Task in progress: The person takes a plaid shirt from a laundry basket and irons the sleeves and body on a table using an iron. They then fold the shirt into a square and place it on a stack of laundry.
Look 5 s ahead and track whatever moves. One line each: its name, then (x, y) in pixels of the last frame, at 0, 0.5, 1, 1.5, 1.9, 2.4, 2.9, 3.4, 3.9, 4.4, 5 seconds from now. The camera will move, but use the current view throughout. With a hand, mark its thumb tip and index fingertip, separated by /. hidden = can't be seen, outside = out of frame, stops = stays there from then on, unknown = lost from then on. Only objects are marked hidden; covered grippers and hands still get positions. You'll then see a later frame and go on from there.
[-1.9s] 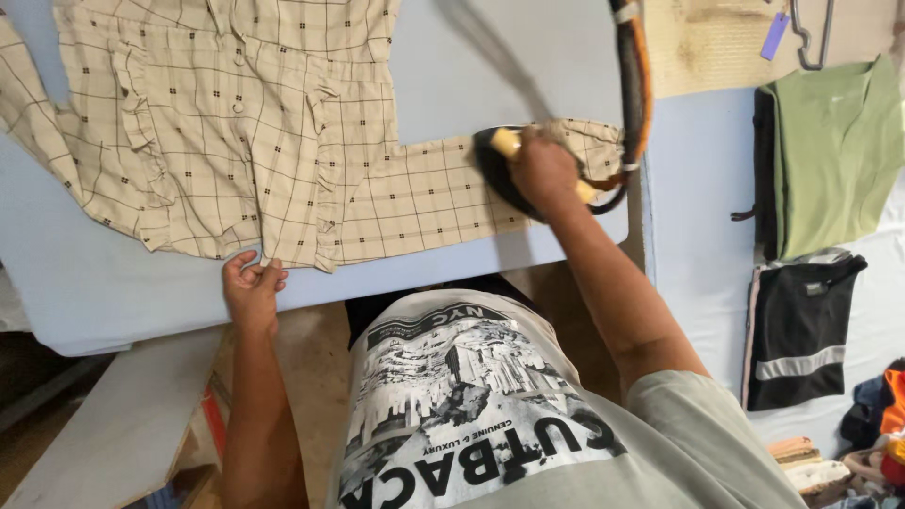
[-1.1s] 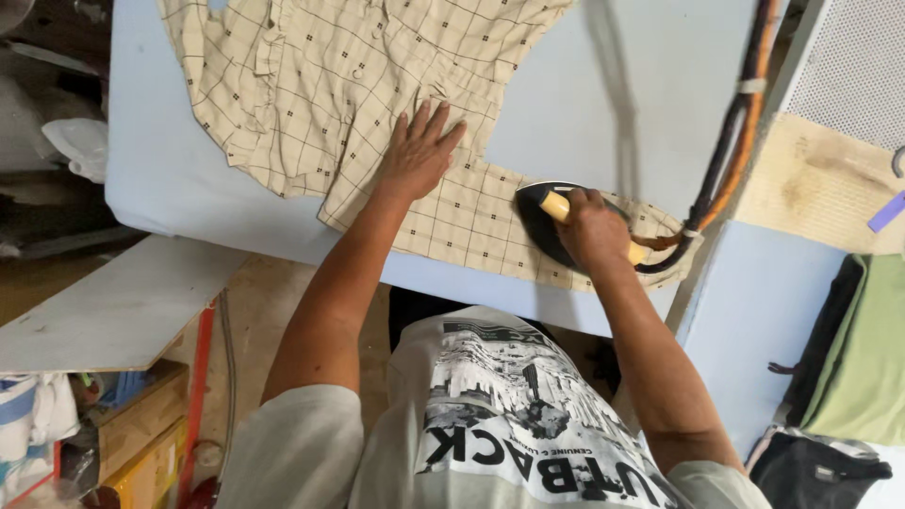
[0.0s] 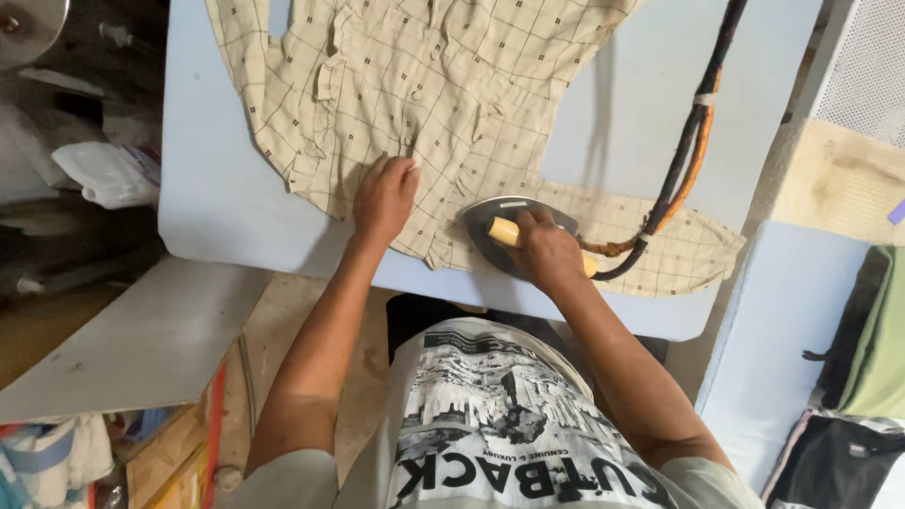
beige plaid shirt: (417, 106) (429, 92) (428, 93) (425, 96) (420, 103) (420, 103) (419, 100) (418, 111) (424, 97) (428, 103) (416, 133)
black steam iron with yellow handle: (523, 240) (538, 233) (538, 233) (540, 132) (550, 89) (538, 124) (536, 122) (510, 214) (534, 237) (711, 244) (651, 252)
left hand: (416, 172)/(409, 163) (491, 105)/(487, 101) (496, 131)/(501, 115) (445, 159)/(447, 146) (484, 165)/(483, 139) (446, 185)/(439, 150) (434, 204)/(422, 169) (394, 239)/(382, 228) stops
right hand: (503, 246)/(522, 226) (516, 229)/(536, 211) (518, 231)/(538, 214) (529, 108)/(563, 99) (531, 58)/(571, 44) (519, 130)/(529, 103) (524, 122)/(525, 103) (499, 214)/(504, 198) (531, 231)/(534, 227) (723, 224)/(750, 227) (655, 235)/(675, 229)

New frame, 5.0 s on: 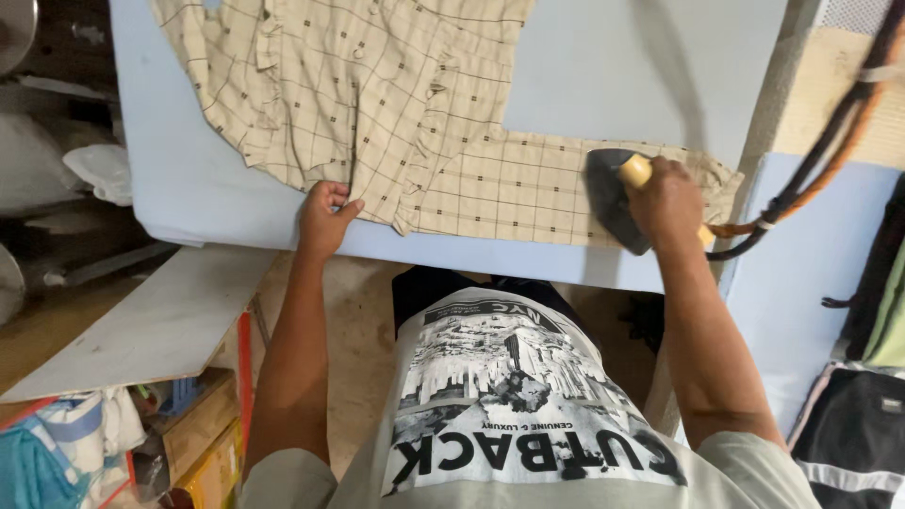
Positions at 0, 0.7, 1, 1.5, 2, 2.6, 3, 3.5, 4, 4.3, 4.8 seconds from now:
beige plaid shirt: (368, 92) (369, 72) (385, 27) outside outside (416, 57) (397, 53) (371, 42) (210, 84) (304, 64) (415, 116)
black steam iron with yellow handle: (629, 198) (490, 217) (614, 196) (798, 130) (857, 87) (844, 70) stops
left hand: (362, 203)/(346, 190) (340, 202)/(334, 191) (460, 191)/(457, 174) (593, 195)/(594, 173) (625, 178)/(626, 160) (486, 195)/(482, 181) (377, 209)/(381, 215) (374, 219)/(384, 224) (98, 117)/(68, 86) (201, 195)/(213, 154) outside
right hand: (629, 178)/(650, 169) (476, 209)/(479, 202) (595, 190)/(613, 180) (810, 105)/(838, 109) (863, 68)/outside (522, 182)/(519, 151) (396, 203)/(386, 183) (256, 115)/(192, 128) outside (552, 151)/(525, 111) outside

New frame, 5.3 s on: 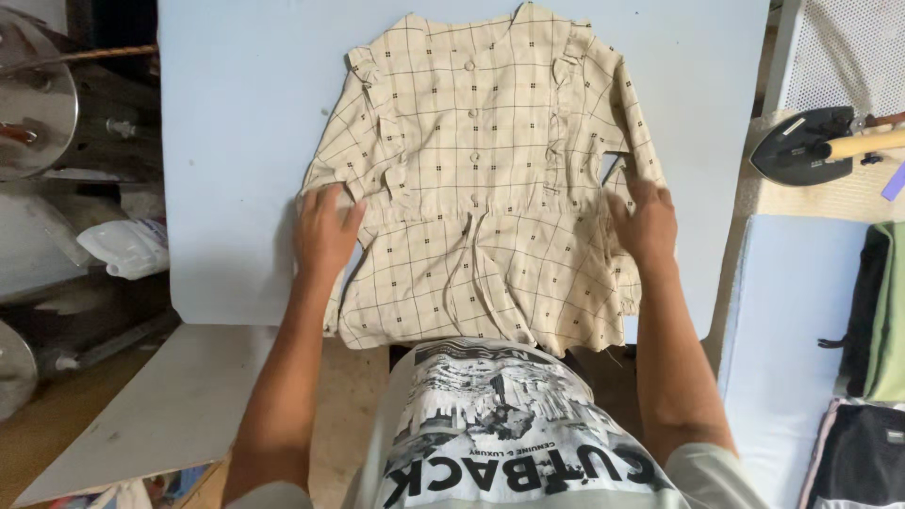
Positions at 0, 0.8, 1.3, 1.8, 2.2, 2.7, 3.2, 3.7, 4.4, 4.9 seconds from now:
beige plaid shirt: (478, 191) (479, 180) (505, 231) (489, 221) (495, 207) (495, 218) (469, 229) (460, 230) (460, 225) (482, 219)
black steam iron with yellow handle: (809, 146) (809, 146) (809, 146) (809, 146) outside (833, 120) (577, 142) (393, 160) (483, 180) (564, 106)
left hand: (362, 205)/(338, 186) (403, 227)/(363, 208) (422, 311)/(400, 267) (576, 208)/(568, 165) (582, 219)/(572, 169) (583, 217)/(572, 168) (399, 164)/(372, 129) (359, 192)/(328, 162) (374, 175)/(344, 134) (381, 172)/(348, 130)
right hand: (611, 197)/(635, 181) (578, 217)/(600, 212) (591, 304)/(616, 299) (653, 160)/(665, 157) (864, 145)/(879, 119) (813, 158)/(827, 132) (593, 146)/(610, 131) (436, 124)/(456, 111) (486, 200)/(496, 181) (576, 106)/(590, 95)

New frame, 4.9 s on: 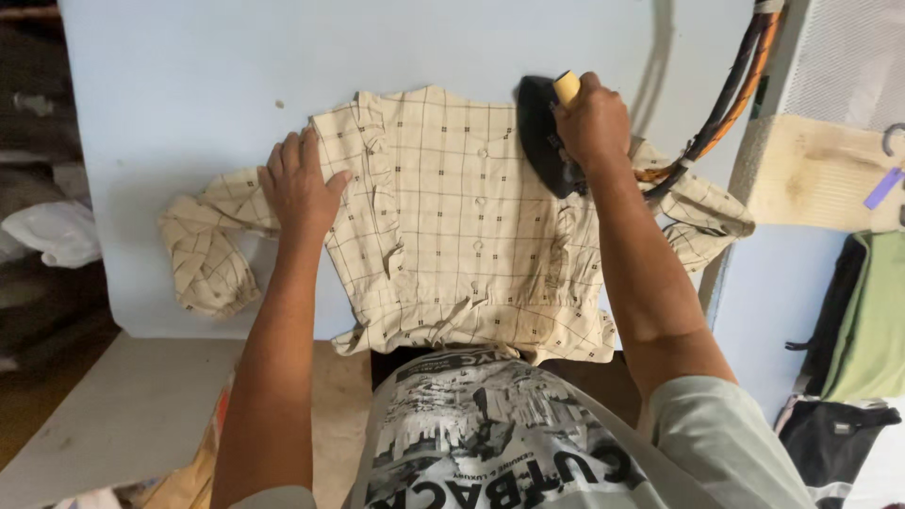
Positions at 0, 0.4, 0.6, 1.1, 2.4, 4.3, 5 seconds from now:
beige plaid shirt: (460, 226) (458, 228) (451, 218) (447, 221) (501, 217) (731, 194) (433, 180)
black steam iron with yellow handle: (554, 131) (539, 170) (489, 237) (500, 257) (790, 164) (811, 140) (811, 140)
left hand: (347, 174)/(306, 128) (348, 244)/(319, 232) (356, 265)/(330, 268) (340, 263)/(333, 266) (492, 237)/(476, 207) (470, 86)/(475, 99) (270, 240)/(232, 231)
right hand: (565, 104)/(580, 92) (535, 146)/(548, 134) (475, 225)/(475, 210) (498, 258)/(500, 244) (812, 140)/(837, 153) unknown

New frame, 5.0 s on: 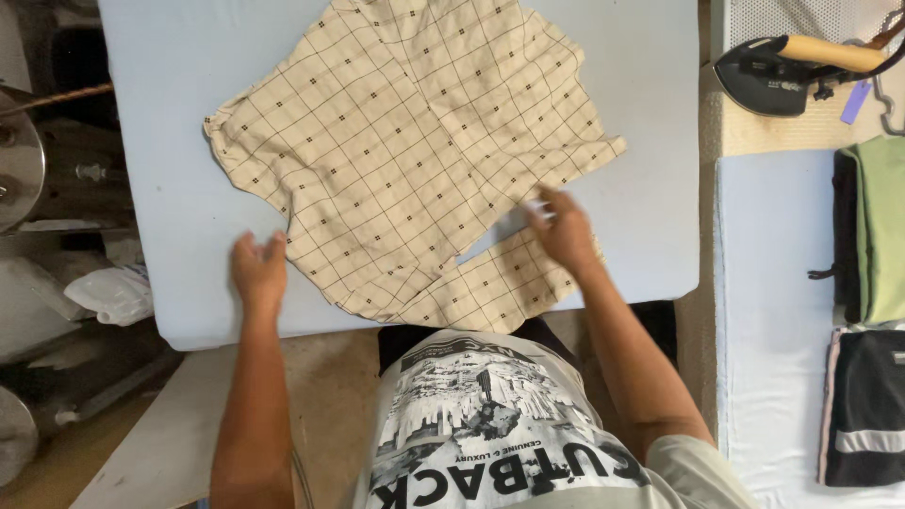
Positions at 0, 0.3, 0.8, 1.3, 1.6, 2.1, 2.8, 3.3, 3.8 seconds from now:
beige plaid shirt: (417, 156) (415, 160) (436, 169) (476, 146) (470, 150) (488, 133) (459, 157) stops
left hand: (282, 233)/(250, 230) (367, 278)/(352, 285) (332, 280)/(295, 278) (474, 16)/outside (532, 21)/outside (542, 7)/outside (567, 127)/(546, 80) stops
right hand: (528, 217)/(536, 192) (600, 142)/(622, 139) (615, 217)/(622, 217) (624, 246)/(625, 252) (621, 244)/(628, 256) (632, 244)/(638, 251) outside outside outside

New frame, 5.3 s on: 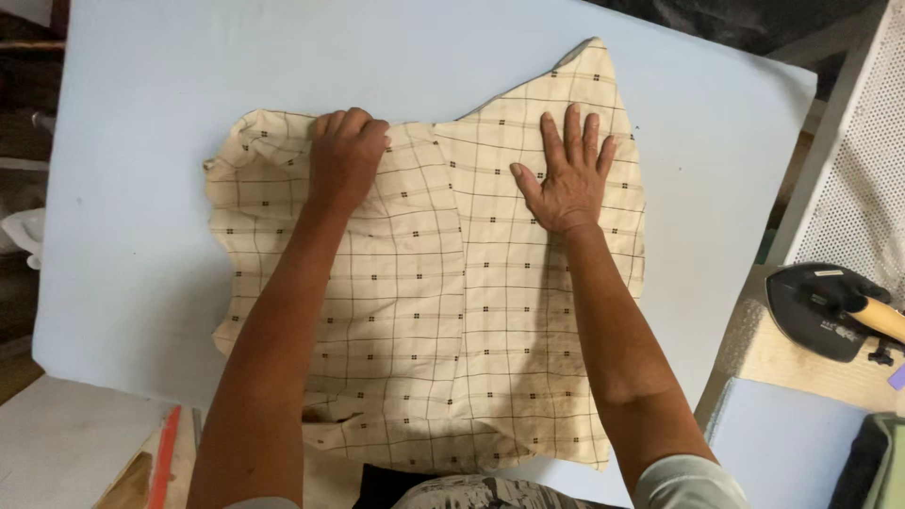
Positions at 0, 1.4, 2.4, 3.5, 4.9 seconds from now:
black steam iron with yellow handle: (826, 308) (826, 308) (826, 308) (826, 308) (510, 293)
left hand: (390, 142)/(384, 129) (322, 98)/(315, 76) (484, 388)/(490, 342) (562, 420)/(573, 386) (246, 308)/(232, 312)
right hand: (514, 165)/(547, 117) (520, 169)/(560, 125) (634, 434)/(668, 421) (598, 460)/(610, 469) (499, 296)/(521, 278)

